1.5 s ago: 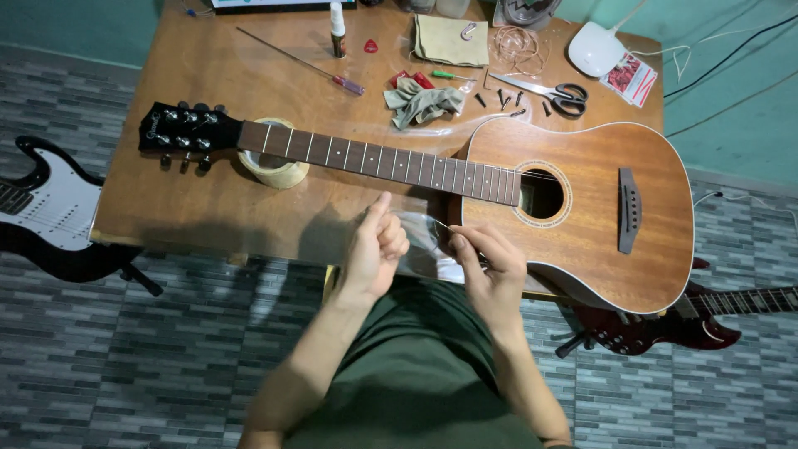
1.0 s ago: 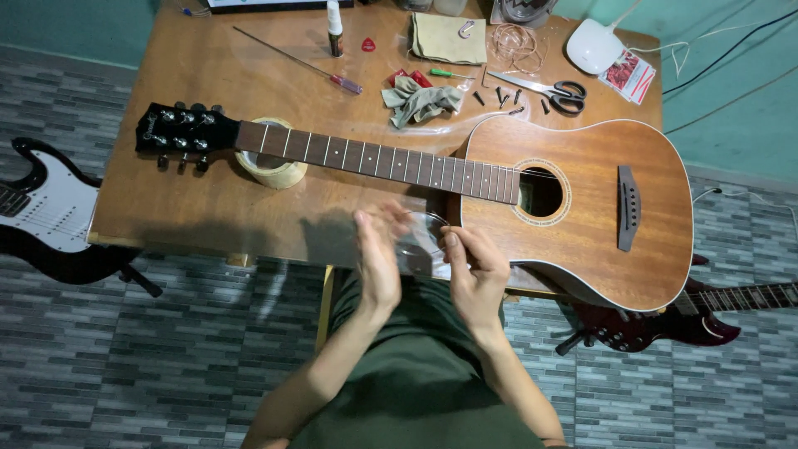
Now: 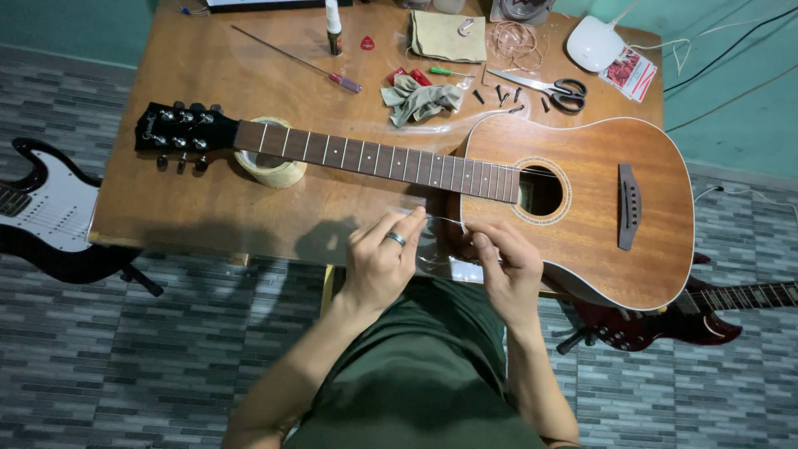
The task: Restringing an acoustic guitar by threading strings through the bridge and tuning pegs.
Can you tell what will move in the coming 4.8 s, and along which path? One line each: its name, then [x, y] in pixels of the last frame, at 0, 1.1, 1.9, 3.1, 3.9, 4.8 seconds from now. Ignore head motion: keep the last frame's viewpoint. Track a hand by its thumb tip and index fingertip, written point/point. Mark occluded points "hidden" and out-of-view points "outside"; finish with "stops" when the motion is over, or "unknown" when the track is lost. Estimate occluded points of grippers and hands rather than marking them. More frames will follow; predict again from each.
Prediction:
coiled metal guitar string: [439, 242] [448, 249] [438, 259] [444, 254] [439, 260] [446, 262]
left hand: [424, 220]/[428, 211] [419, 231]/[421, 228] [420, 237]/[424, 233] [411, 236]/[413, 235] [413, 240]/[416, 238] [427, 248]/[430, 244]
right hand: [479, 231]/[466, 222] [488, 224]/[468, 221] [453, 254]/[436, 237] [499, 228]/[468, 227] [455, 254]/[440, 251] [469, 224]/[461, 213]

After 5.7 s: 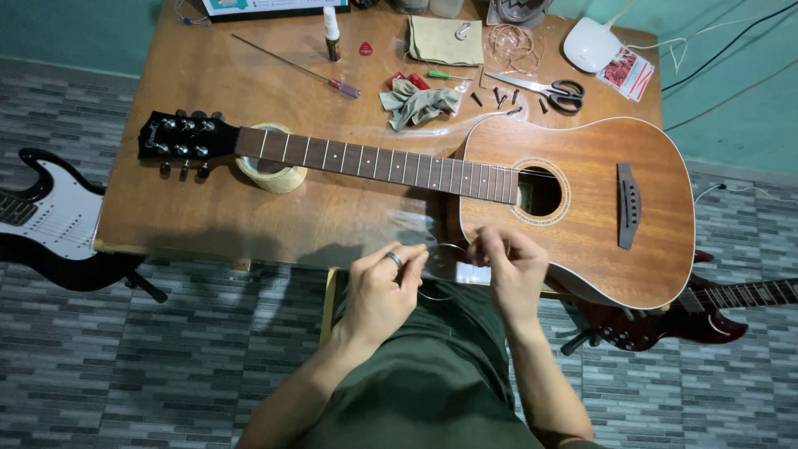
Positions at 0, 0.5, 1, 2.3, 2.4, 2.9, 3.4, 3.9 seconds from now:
coiled metal guitar string: [443, 271] [444, 273] [450, 275] [451, 272] [451, 270] [428, 273] [435, 237] [444, 227]
left hand: [422, 253]/[427, 254] [428, 254]/[432, 252] [429, 255]/[438, 255] [423, 257]/[432, 257] [420, 254]/[428, 254] [407, 222]/[416, 227] [415, 218]/[420, 223] [418, 235]/[423, 230]
right hand: [490, 230]/[479, 242] [466, 259]/[441, 243] [522, 260]/[476, 221] [503, 252]/[469, 255] [504, 251]/[477, 239] [454, 351]/[460, 368] [424, 270]/[424, 264] [474, 231]/[479, 219]

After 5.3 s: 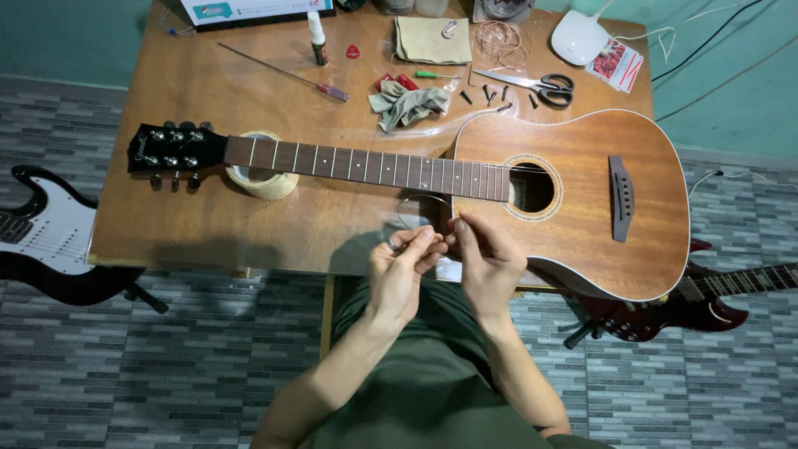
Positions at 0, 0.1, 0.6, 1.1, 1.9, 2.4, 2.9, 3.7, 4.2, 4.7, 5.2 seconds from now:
coiled metal guitar string: [429, 224] [428, 225] [432, 230] [438, 229] [437, 254] [426, 266] [425, 266] [418, 273] [420, 273] [426, 273] [443, 273]
left hand: [433, 232]/[433, 229] [433, 231]/[433, 228] [438, 232]/[438, 230] [455, 248]/[455, 241] [427, 224]/[443, 224] [389, 207]/[399, 209] [424, 237]/[430, 237] [425, 238]/[424, 252] [424, 261]/[429, 251] [424, 253]/[426, 246] [415, 244]/[426, 240]
right hand: [457, 223]/[459, 211] [456, 224]/[453, 214] [456, 232]/[472, 222] [467, 222]/[467, 213] [463, 236]/[457, 234] [460, 246]/[454, 242] [452, 250]/[444, 245] [442, 258]/[433, 254] [442, 254]/[435, 252] [451, 244]/[440, 243] [459, 247]/[450, 249]

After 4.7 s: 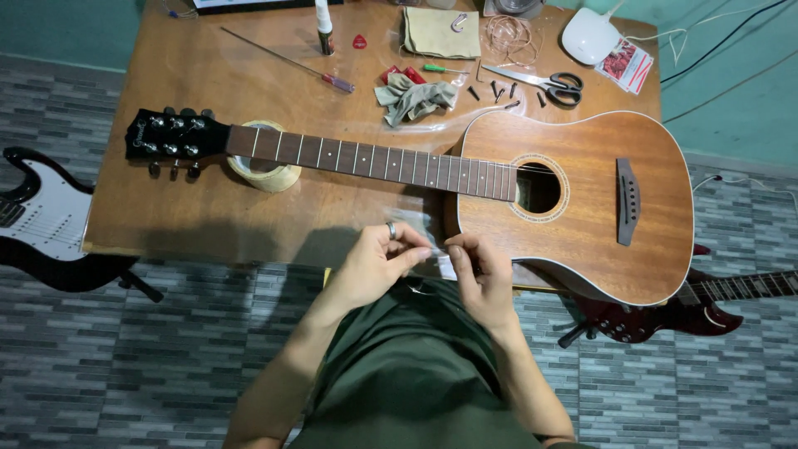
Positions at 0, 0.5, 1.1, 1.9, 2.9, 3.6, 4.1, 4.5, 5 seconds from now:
coiled metal guitar string: [430, 272] [448, 273] [454, 273] [465, 275] [468, 266] [478, 258] [475, 261] [480, 256] [486, 260]
left hand: [429, 252]/[431, 244] [421, 243]/[432, 239] [444, 266]/[454, 259] [445, 258]/[465, 254] [450, 249]/[455, 234] [450, 257]/[434, 228] [446, 247]/[450, 239] [453, 268]/[460, 260] [454, 261]/[468, 255]
right hand: [457, 244]/[446, 242] [465, 247]/[455, 249] [476, 250]/[467, 250] [493, 254]/[491, 251] [497, 260]/[497, 253] [531, 250]/[522, 248] [514, 261]/[511, 256] [517, 237]/[504, 236] [528, 242]/[519, 239]

